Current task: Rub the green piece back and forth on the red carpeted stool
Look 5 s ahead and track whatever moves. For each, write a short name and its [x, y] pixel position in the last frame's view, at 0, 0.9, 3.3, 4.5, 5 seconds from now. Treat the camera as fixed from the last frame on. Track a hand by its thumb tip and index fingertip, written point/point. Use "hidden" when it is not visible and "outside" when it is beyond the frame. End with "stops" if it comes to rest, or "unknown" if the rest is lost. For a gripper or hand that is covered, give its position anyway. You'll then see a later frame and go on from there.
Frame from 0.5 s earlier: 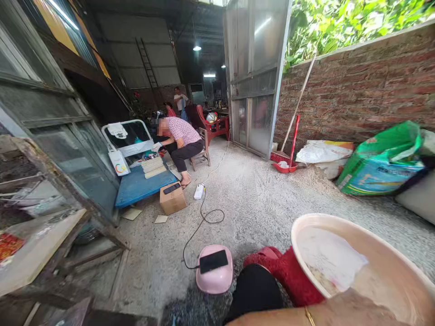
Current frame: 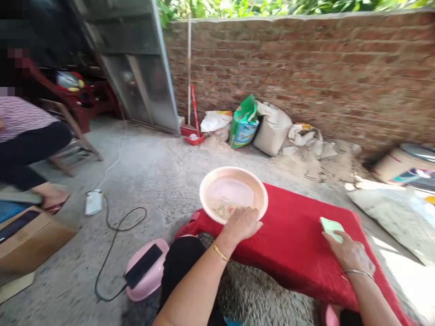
light green rectangular piece: [333, 229] [352, 223] [356, 237] [330, 241] [294, 232]
left hand: [261, 224]/[255, 216] [260, 222]/[256, 215] [261, 225]/[257, 218] [311, 249]/[304, 237] [295, 228]/[289, 229]
right hand: [323, 229]/[331, 230] [346, 225]/[356, 225] [348, 238]/[356, 238] [325, 253]/[331, 245] [332, 265]/[333, 257]

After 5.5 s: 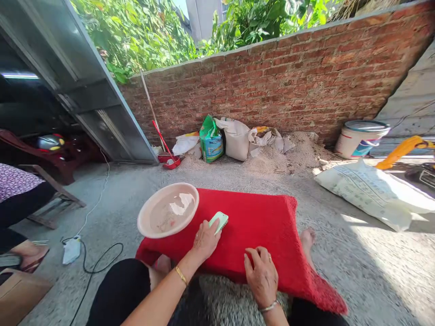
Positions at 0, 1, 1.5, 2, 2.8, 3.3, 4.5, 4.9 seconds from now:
light green rectangular piece: [217, 223] [217, 197] [219, 208] [265, 219] [223, 220] [264, 252] [230, 233] [228, 239]
left hand: [219, 231]/[218, 219] [226, 199]/[218, 197] [228, 212]/[220, 206] [269, 228]/[261, 215] [229, 229]/[223, 218] [265, 266]/[259, 244] [236, 248]/[230, 232] [232, 253]/[227, 237]
right hand: [248, 255]/[247, 250] [302, 254]/[307, 251] [301, 253]/[301, 251] [301, 253]/[304, 248] [284, 251]/[295, 242] stops

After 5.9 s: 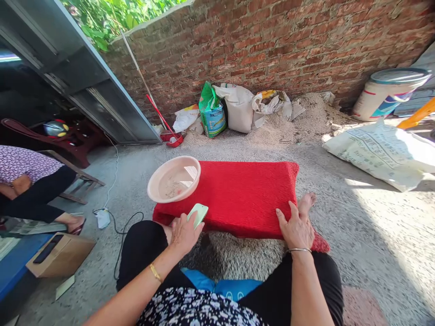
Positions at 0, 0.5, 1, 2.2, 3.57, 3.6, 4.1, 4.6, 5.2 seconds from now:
light green rectangular piece: [197, 215] [206, 211] [252, 232] [198, 202] [224, 199] [217, 198] [259, 209] [209, 192] [219, 187]
left hand: [202, 224]/[198, 213] [209, 221]/[206, 210] [252, 245]/[248, 225] [205, 207]/[199, 200] [229, 208]/[224, 198] [222, 206]/[216, 196] [262, 219]/[255, 205] [216, 196]/[209, 189] [225, 194]/[219, 186]

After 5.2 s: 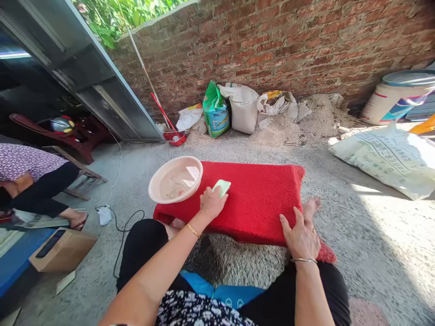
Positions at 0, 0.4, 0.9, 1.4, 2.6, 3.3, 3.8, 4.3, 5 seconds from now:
light green rectangular piece: [221, 188] [259, 205] [216, 174] [223, 179] [228, 209] [198, 197] [193, 197] stops
left hand: [227, 196]/[221, 189] [263, 217]/[256, 201] [226, 180]/[219, 175] [235, 189]/[230, 181] [243, 223]/[238, 207] [217, 203]/[213, 189] [194, 186]/[191, 189] [223, 173]/[221, 178] [285, 209]/[293, 217]
right hand: [284, 215]/[296, 208] [283, 215]/[296, 208] [275, 188]/[283, 183] [270, 183]/[276, 177] stops

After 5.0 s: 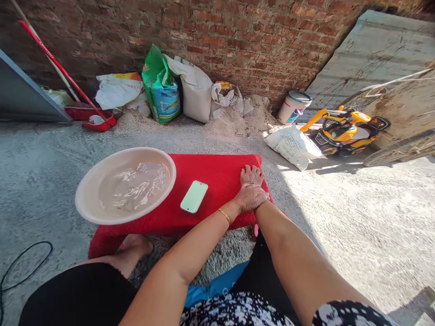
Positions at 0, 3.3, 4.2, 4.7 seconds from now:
light green rectangular piece: [194, 197] [194, 197] [199, 171] [247, 168]
right hand: [243, 170]/[246, 167] [209, 175]/[205, 175] [199, 177]/[201, 169] [242, 172]/[244, 166]

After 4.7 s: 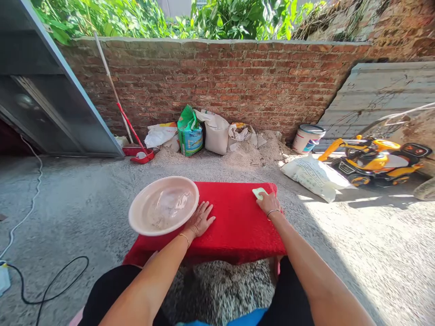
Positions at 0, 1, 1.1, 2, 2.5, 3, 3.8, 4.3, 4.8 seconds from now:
light green rectangular piece: [260, 194] [250, 190] [229, 188] [237, 182] [229, 182] [222, 191] [255, 195] [236, 205] [256, 202]
left hand: [213, 217]/[212, 206] [213, 217]/[212, 206] [213, 217]/[212, 206] [213, 218]/[212, 207] [213, 217]/[212, 207] [209, 223]/[209, 214] [206, 228]/[207, 218] stops
right hand: [257, 199]/[259, 193] [246, 196]/[250, 191] [227, 194]/[230, 189] [236, 189]/[238, 184] [229, 188]/[231, 183] [223, 197]/[225, 192] [254, 202]/[256, 196] [237, 215]/[236, 207] [255, 211]/[256, 204]

